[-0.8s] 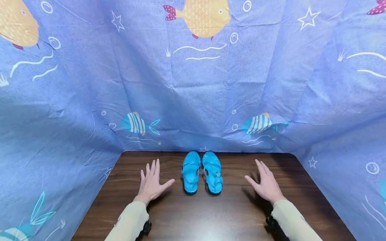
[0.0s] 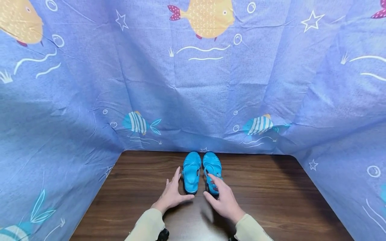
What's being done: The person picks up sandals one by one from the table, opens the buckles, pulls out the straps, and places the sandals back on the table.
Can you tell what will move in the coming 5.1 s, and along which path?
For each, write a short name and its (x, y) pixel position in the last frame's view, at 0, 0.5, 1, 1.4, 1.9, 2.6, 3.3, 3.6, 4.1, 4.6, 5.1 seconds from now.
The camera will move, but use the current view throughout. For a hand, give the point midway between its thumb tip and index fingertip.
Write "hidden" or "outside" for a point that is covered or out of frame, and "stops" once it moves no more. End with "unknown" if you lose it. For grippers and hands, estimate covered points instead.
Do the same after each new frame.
blue buckle sandal: (192, 173) (192, 173) (192, 173) (192, 172) (191, 173) (190, 179) (190, 182) stops
left hand: (186, 182) (187, 184) (187, 182) (187, 182) (186, 184) (185, 190) (184, 193) (182, 190) (181, 185) stops
right hand: (206, 185) (196, 189) (196, 186) (195, 183) (195, 185) (193, 191) (193, 195) (198, 190) (188, 178) (179, 181) (179, 184)

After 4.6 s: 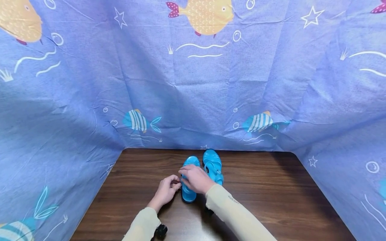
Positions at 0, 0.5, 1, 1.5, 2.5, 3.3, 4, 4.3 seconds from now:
right hand: (179, 178) (179, 181) (180, 183) (182, 185) (183, 187) (183, 186) stops

